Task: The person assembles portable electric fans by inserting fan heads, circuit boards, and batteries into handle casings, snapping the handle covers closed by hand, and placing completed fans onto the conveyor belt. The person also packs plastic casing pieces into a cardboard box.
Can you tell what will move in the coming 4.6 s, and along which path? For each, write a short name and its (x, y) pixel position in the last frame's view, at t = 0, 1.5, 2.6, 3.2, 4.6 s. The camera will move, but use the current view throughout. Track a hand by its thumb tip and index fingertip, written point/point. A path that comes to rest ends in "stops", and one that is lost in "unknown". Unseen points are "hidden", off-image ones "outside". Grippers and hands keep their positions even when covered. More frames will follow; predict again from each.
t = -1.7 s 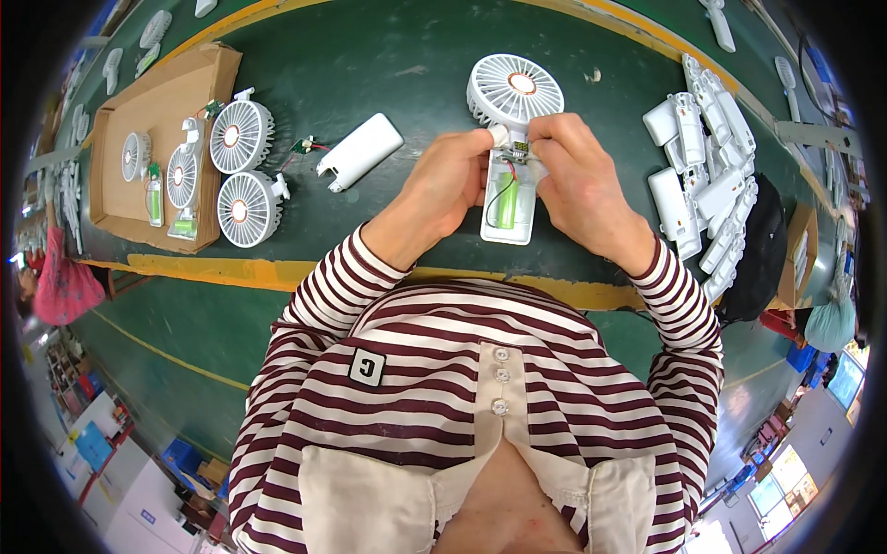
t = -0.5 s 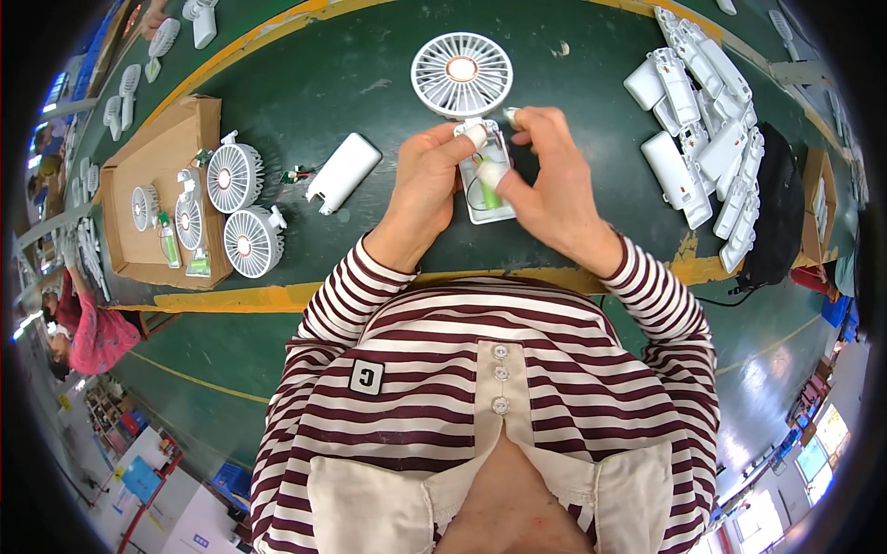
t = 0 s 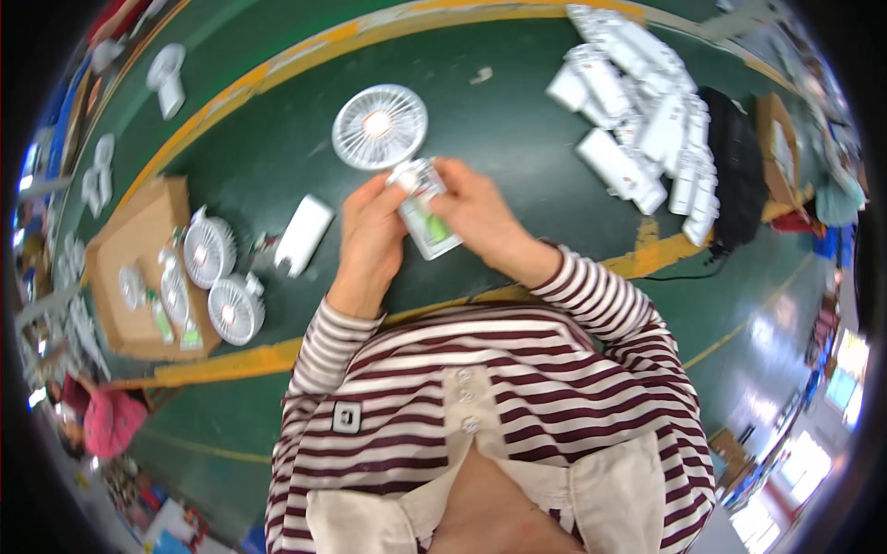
white handheld fan with green battery: (405, 169) (378, 184) (381, 192) (380, 184) (373, 179)
white handle cover: hidden (484, 164) (458, 207) (419, 213) (412, 219)
left hand: (407, 176)/(417, 168) (402, 187)/(417, 181) (390, 174)/(423, 173) (380, 171)/(421, 169) (408, 187)/(417, 164)
right hand: (427, 196)/(428, 170) (497, 158)/(511, 117) (476, 234)/(478, 176) (438, 234)/(453, 201) (417, 223)/(421, 204)

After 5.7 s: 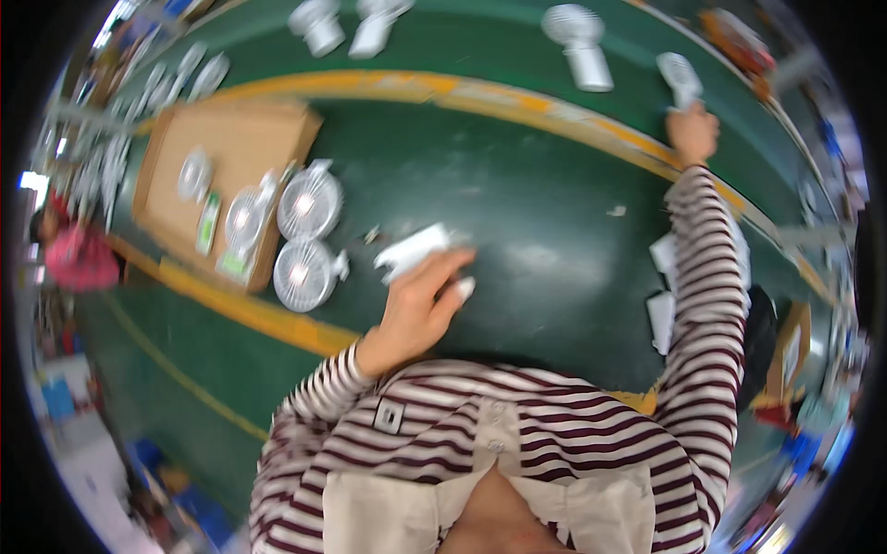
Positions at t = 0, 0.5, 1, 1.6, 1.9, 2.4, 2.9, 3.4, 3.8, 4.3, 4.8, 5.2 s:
white handheld fan with green battery: (681, 83) (653, 128) (653, 128) hidden hidden hidden hidden hidden hidden hidden hidden hidden
white handle cover: (687, 102) (658, 155) (658, 155) hidden hidden hidden hidden hidden hidden hidden hidden hidden
round white fan head: (305, 274) (305, 274) (398, 230) (573, 249) (587, 263) (572, 256) (538, 222) (532, 220) (531, 222) (533, 214) (546, 224) (548, 225)
white handle casing with battery and circuit board: (412, 252) (412, 252) (440, 296) (464, 279) (473, 295) (509, 318) (490, 301) (498, 305) (499, 306) (511, 300) (521, 306) (528, 307)
left hand: (465, 289)/(475, 258) (480, 286)/(484, 246) (473, 352)/(481, 343) (462, 312)/(471, 252) (473, 291)/(502, 281) (536, 321)/(544, 308) (526, 269)/(529, 277) (515, 270)/(523, 272) (512, 267)/(527, 270) (516, 256)/(535, 259) (523, 254)/(543, 260) (527, 256)/(545, 260)
right hand: (677, 110)/(695, 105) (358, 230)/(342, 206) (392, 259)/(394, 200) (558, 248)/(606, 215) (608, 237)/(604, 218) (573, 223)/(568, 216) (576, 221)/(585, 203) (524, 286)/(524, 274) (528, 298)/(528, 289) (540, 305)/(538, 296) (569, 290)/(564, 277) (569, 291)/(559, 275)

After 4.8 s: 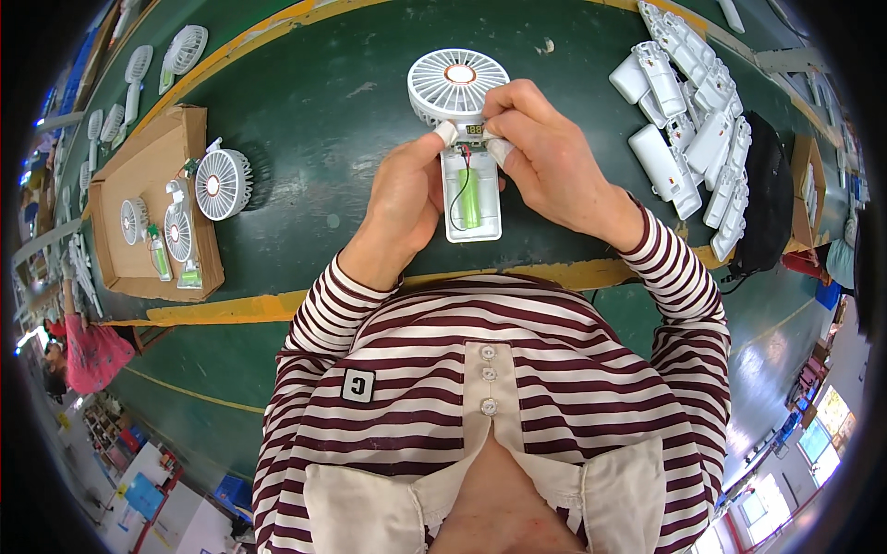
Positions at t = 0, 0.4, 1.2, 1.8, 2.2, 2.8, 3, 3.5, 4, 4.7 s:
round white fan head: (457, 87) (458, 86) (459, 88) (463, 94) (464, 94) (469, 94) (465, 93) (469, 93) (469, 91) (402, 65)
white handle casing with battery and circuit board: (470, 190) (475, 188) (479, 192) (482, 195) (480, 197) (481, 195) (478, 192) (481, 193) (483, 189) (466, 147)
left hand: (441, 128)/(473, 128) (446, 128)/(474, 127) (452, 136)/(473, 141) (455, 146)/(475, 152) (458, 150)/(472, 160) (460, 145)/(478, 153) (460, 145)/(479, 147) (477, 151)/(486, 156) (479, 153)/(489, 154) (447, 117)/(457, 107)
right hand: (514, 149)/(497, 135) (515, 150)/(491, 134) (501, 164)/(492, 145) (502, 181)/(493, 162) (496, 182)/(488, 168) (501, 177)/(493, 162) (505, 168)/(494, 158) (509, 164)/(506, 164) (510, 162)/(507, 159) (468, 190)/(496, 116)

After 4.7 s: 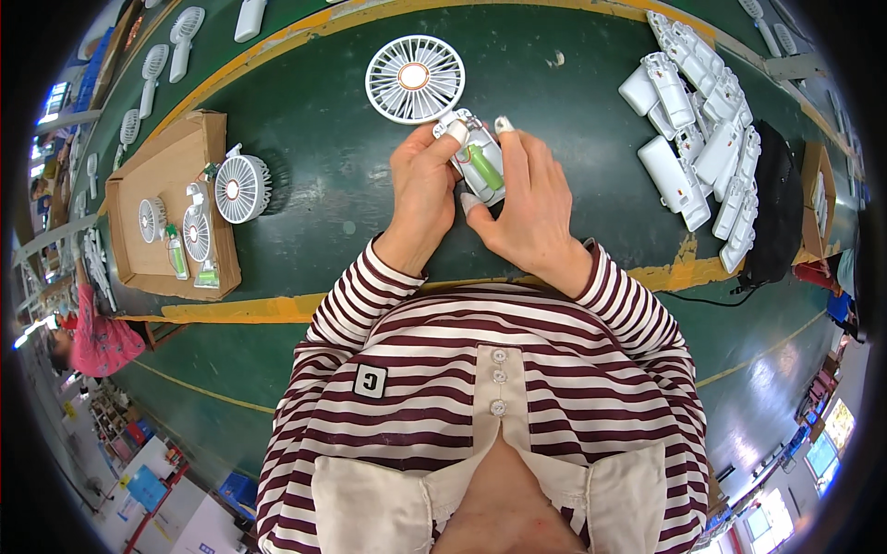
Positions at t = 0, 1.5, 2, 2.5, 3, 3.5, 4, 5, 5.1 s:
round white fan head: (414, 79) (433, 84) (437, 92) (456, 103) (464, 82) (434, 97) (456, 96) stops
white handle casing with battery and circuit board: (477, 159) (480, 178) (467, 183) (480, 191) (489, 184) (480, 196) (482, 192) (489, 200) (491, 197)
white handle cover: hidden hidden hidden hidden hidden hidden hidden (653, 58) (632, 71)
round white fan head: hidden outside outside outside (328, 106) (339, 123) stops
white handle casing with battery and circuit board: hidden outside outside outside (336, 19) (342, 30) stops
left hand: (459, 130)/(468, 120) (468, 145)/(478, 134) (464, 150)/(475, 146) (474, 160)/(484, 156) (484, 150)/(490, 134) (457, 147)/(466, 141) (470, 158)/(482, 152) (474, 168)/(490, 160) (476, 167)/(492, 160)
right hand: (478, 201)/(505, 129) (503, 192)/(493, 150) (477, 93)/(477, 79) outside (353, 130)/(330, 64) (428, 136)/(414, 69) (527, 195)/(529, 148) (665, 95)/(666, 55) (648, 105)/(652, 58)

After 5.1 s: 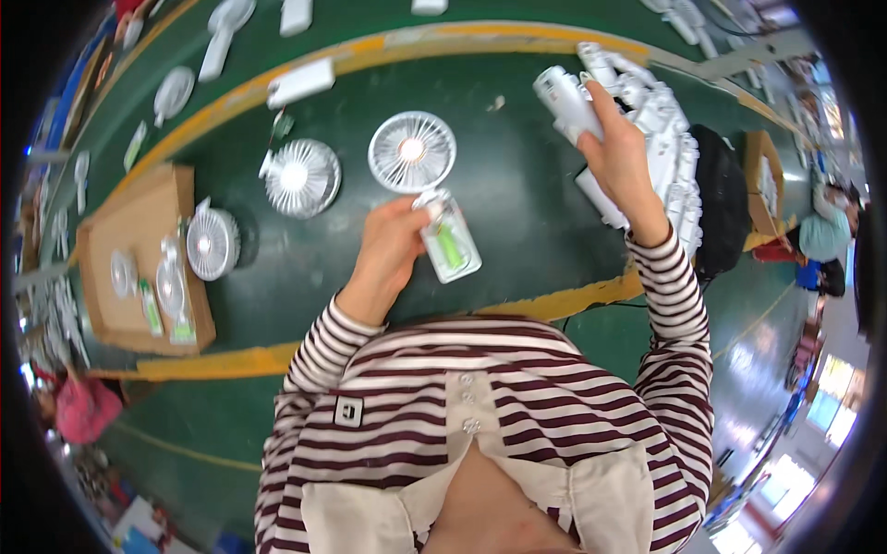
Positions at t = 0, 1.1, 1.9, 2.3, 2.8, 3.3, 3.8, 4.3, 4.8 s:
round white fan head: (412, 151) (385, 164) (392, 161) (398, 158) (408, 146) (415, 150) (406, 96) outside outside
white handle casing with battery and circuit board: (448, 237) (422, 231) (434, 235) (437, 233) (450, 231) (456, 234) (458, 175) outside outside
white handle cover: (568, 105) (444, 225) (436, 232) (440, 230) (450, 230) (456, 233) (458, 175) outside outside
left hand: (432, 210)/(446, 202) (412, 182)/(445, 186) (448, 199)/(458, 196) (442, 197)/(454, 198) (436, 193)/(450, 186) (452, 215)/(458, 195) (432, 179)/(443, 168) (323, 232)/(321, 140) unknown
right hand: (584, 134)/(586, 90) (453, 250)/(472, 221) (452, 251)/(468, 216) (444, 255)/(463, 220) (437, 239)/(437, 231) (443, 242)/(437, 232) (453, 190)/(444, 176) outside outside

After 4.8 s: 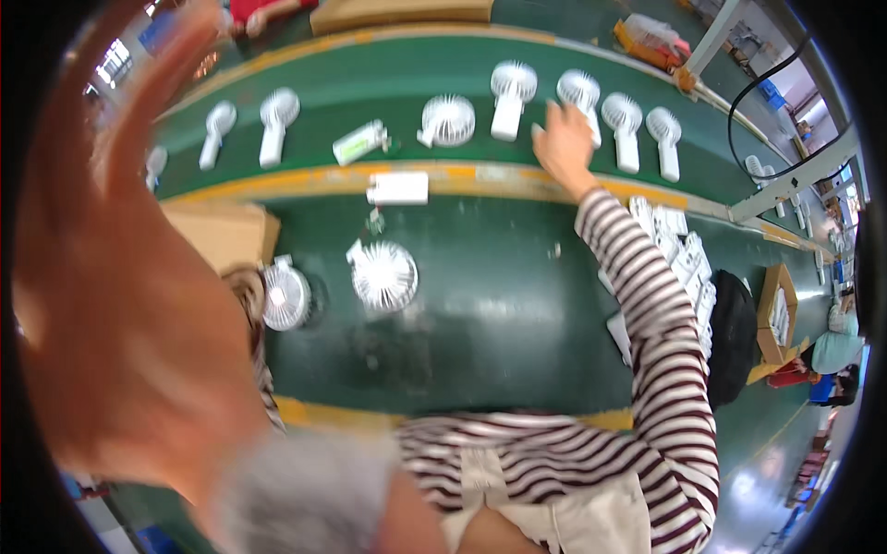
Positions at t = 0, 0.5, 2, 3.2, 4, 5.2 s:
round white fan head: (448, 120) (436, 128) (595, 419) outside outside (487, 331)
white handle casing with battery and circuit board: (359, 143) (359, 143) (459, 287) (455, 396) (447, 380) (486, 374)
right hand: (542, 127)/(552, 105) (454, 140)/(486, 99) (548, 364)/(589, 307) (565, 385)/(552, 370) (521, 426)/(533, 420) (506, 386)/(503, 384)

